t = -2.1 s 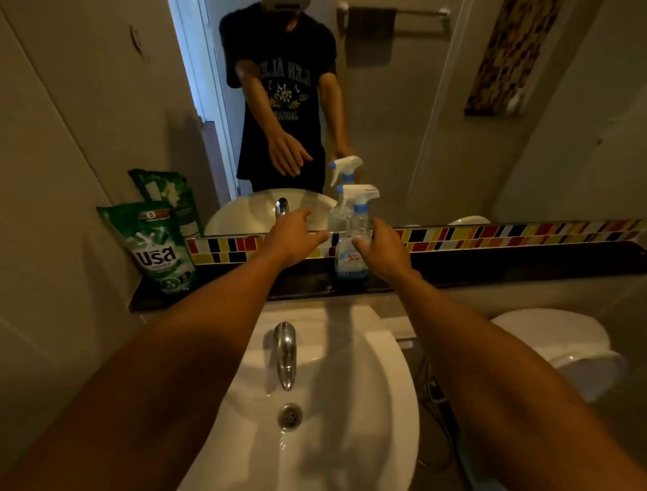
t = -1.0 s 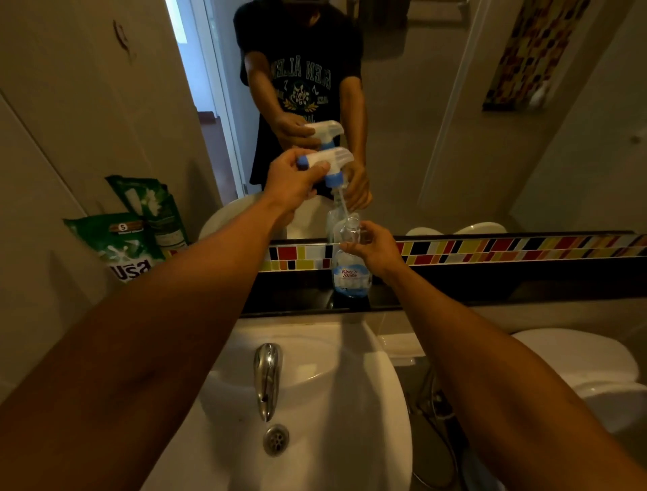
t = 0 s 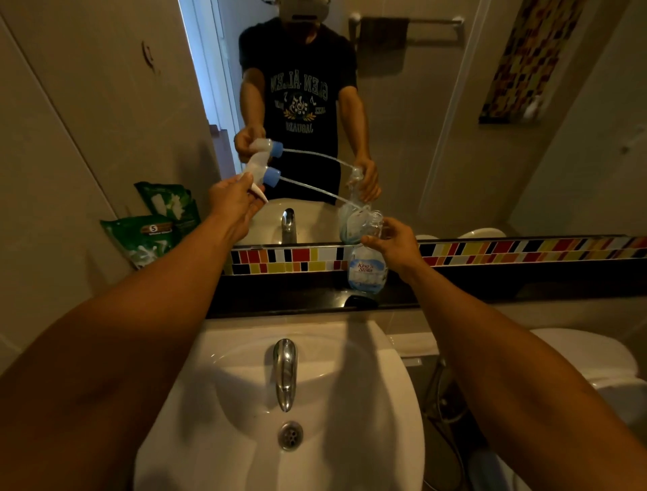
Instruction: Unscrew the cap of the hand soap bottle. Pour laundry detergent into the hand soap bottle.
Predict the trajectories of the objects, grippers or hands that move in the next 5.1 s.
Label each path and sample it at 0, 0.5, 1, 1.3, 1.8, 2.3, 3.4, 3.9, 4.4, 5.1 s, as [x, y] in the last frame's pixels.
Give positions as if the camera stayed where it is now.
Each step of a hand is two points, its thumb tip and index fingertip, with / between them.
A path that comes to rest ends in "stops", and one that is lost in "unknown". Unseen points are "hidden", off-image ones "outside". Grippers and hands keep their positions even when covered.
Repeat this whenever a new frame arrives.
clear spray bottle with blue label: [368, 260] [358, 261] [332, 273] [313, 272] [303, 269] [307, 264] stops
white and blue trigger spray cap with tube: [260, 171] [258, 237] [252, 271] [252, 278] [255, 285] [254, 287] [254, 287] [254, 287] hidden hidden
green laundry detergent pouch: [145, 243] [145, 243] [145, 243] [145, 243] [145, 243] [145, 243] [117, 249] [121, 248] [168, 258] [257, 264]
left hand: [251, 176]/[254, 177] [251, 240]/[251, 243] [249, 277]/[250, 282] [251, 290]/[247, 290] [249, 297]/[243, 295] [235, 296]/[225, 297] [122, 257]/[130, 248] [138, 256]/[141, 252] [189, 242]/[194, 241] [226, 235]/[232, 228]
right hand: [364, 241]/[371, 225] [356, 243]/[362, 228] [330, 254]/[333, 241] [309, 254]/[311, 241] [308, 263]/[309, 240] [305, 281]/[312, 270] [184, 260]/[181, 248] [199, 258]/[193, 257] [253, 255]/[247, 255] [261, 291]/[297, 233]

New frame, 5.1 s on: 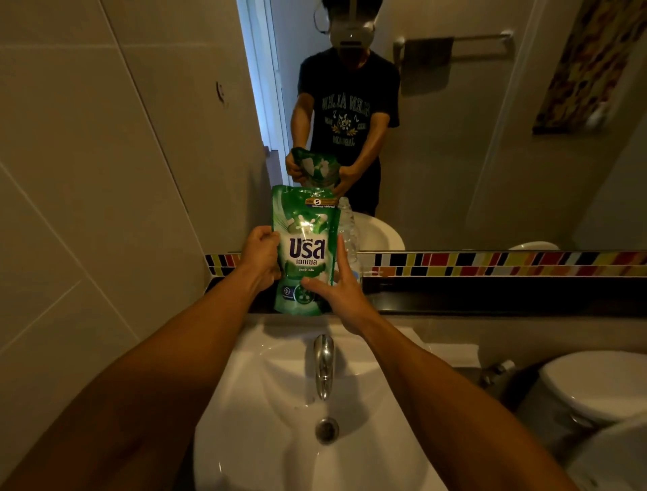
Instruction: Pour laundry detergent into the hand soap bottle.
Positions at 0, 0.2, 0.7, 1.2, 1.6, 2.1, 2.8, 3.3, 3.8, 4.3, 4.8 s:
left hand: [278, 236]/[283, 231] [280, 232]/[286, 227] [284, 227]/[285, 212] [284, 226]/[287, 212] [285, 224]/[290, 210] [286, 219]/[290, 206] [284, 219]/[288, 204] [284, 217]/[288, 202] [285, 216]/[289, 201] [286, 212]/[291, 198] [284, 209]/[290, 194]
right hand: [306, 284]/[337, 235] [301, 286]/[333, 237] [291, 279]/[326, 240] [291, 276]/[322, 242] [291, 275]/[320, 241] [289, 271]/[316, 242] [286, 270]/[315, 243] [285, 269]/[314, 242] [284, 267]/[313, 241] stops

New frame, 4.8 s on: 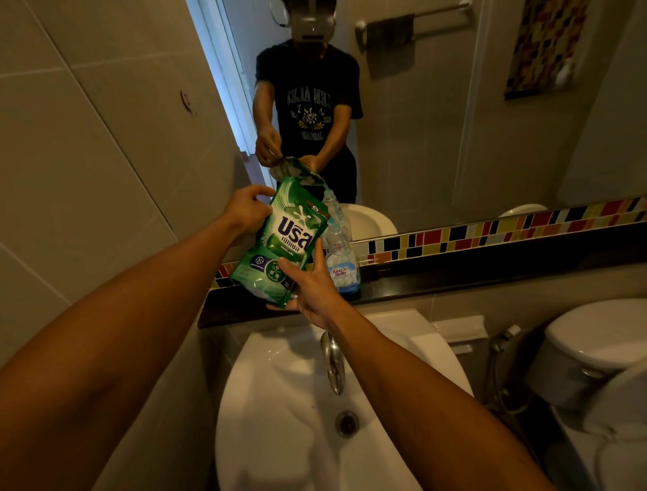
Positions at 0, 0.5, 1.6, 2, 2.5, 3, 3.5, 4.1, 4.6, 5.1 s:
green laundry detergent pouch: [286, 242] [285, 241] [284, 240] [283, 239] [289, 245] [299, 258] [286, 265] [225, 271] [210, 268] [209, 270]
left hand: [269, 210]/[273, 194] [270, 208]/[275, 192] [269, 203]/[273, 189] [269, 203]/[273, 188] [270, 214]/[273, 198] [272, 245]/[277, 239] [263, 261]/[267, 255] [207, 275]/[206, 271] [192, 272]/[194, 269] [197, 276]/[192, 273]
right hand: [276, 265]/[304, 236] [274, 264]/[303, 235] [271, 260]/[302, 230] [271, 261]/[302, 232] [277, 269]/[302, 239] [305, 270]/[328, 240] [317, 251]/[312, 249] [262, 260]/[256, 261] [243, 258]/[236, 258] [243, 263]/[245, 255]

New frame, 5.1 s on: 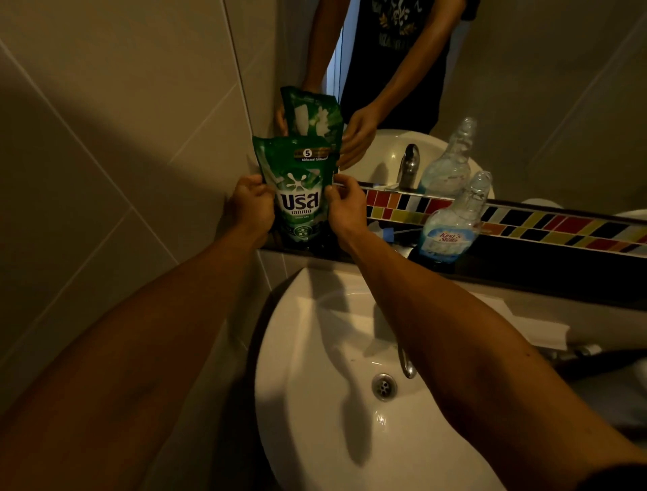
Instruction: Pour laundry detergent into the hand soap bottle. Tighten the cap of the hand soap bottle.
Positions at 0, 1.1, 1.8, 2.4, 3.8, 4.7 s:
clear spray bottle with blue label: [452, 228] [452, 228] [448, 226] [456, 233] [505, 248] [489, 227]
white and blue trigger spray cap with tube: [381, 234] [388, 238] [377, 234] [365, 192] [395, 61] [524, 75]
green laundry detergent pouch: [299, 191] [326, 198] stops
left hand: [272, 190]/[265, 182] [393, 246]/[381, 228] [390, 240]/[369, 226] [382, 201]/[367, 188] [420, 76]/[399, 54] [531, 93]/[543, 49]
right hand: [331, 189]/[334, 179] [461, 250]/[481, 235] [445, 233]/[460, 212] [456, 240]/[464, 218] [506, 251]/[513, 232] [491, 226]/[499, 207]

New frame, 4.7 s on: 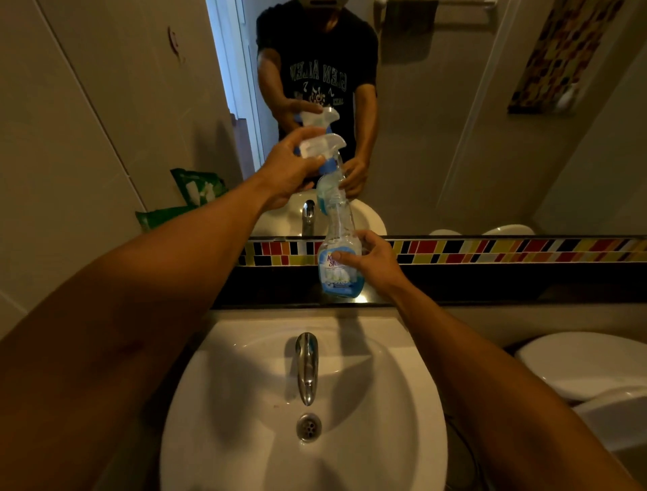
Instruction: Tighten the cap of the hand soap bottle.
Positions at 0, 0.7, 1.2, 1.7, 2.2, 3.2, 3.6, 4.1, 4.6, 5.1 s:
white and blue trigger spray cap with tube: [323, 150] [326, 182] [323, 193] [326, 201] [326, 197] [324, 176] stops
left hand: [322, 162]/[324, 134] [335, 196]/[329, 169] [333, 204]/[323, 181] [333, 214]/[325, 189] [332, 209]/[322, 185] [334, 189]/[322, 164] [331, 189]/[318, 162] [330, 186]/[321, 160] [331, 189]/[319, 162] [325, 188]/[316, 161]
right hand: [336, 256]/[345, 241] [334, 257]/[342, 240] [333, 263]/[338, 246] [330, 256]/[335, 235] [326, 244]/[327, 237] [327, 228]/[326, 221] [324, 226]/[323, 217] stops

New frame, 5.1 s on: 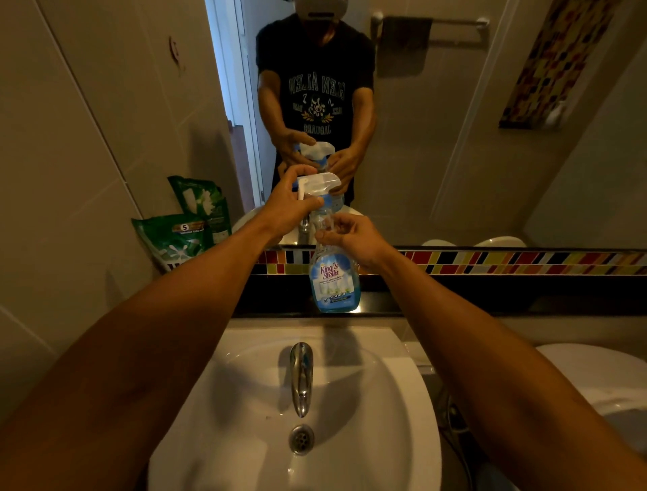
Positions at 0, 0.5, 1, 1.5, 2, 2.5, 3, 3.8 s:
clear spray bottle with blue label: [334, 269] [332, 271] [330, 271] [330, 272] [332, 279] [333, 279] [347, 273] [353, 270]
white and blue trigger spray cap with tube: [318, 186] [313, 186] [311, 188] [310, 187] [317, 191] [323, 203] [347, 222] [355, 219]
left hand: [324, 200]/[315, 174] [324, 200]/[311, 174] [320, 203]/[310, 175] [320, 203]/[307, 176] [327, 207]/[317, 180] [322, 223]/[291, 181] [334, 289]/[337, 276] [345, 288]/[344, 271]
right hand: [319, 236]/[319, 227] [316, 237]/[317, 230] [314, 238]/[314, 232] [315, 237]/[314, 229] [319, 242]/[315, 235] [323, 247]/[321, 239] [345, 256]/[344, 240] [354, 256]/[351, 238]

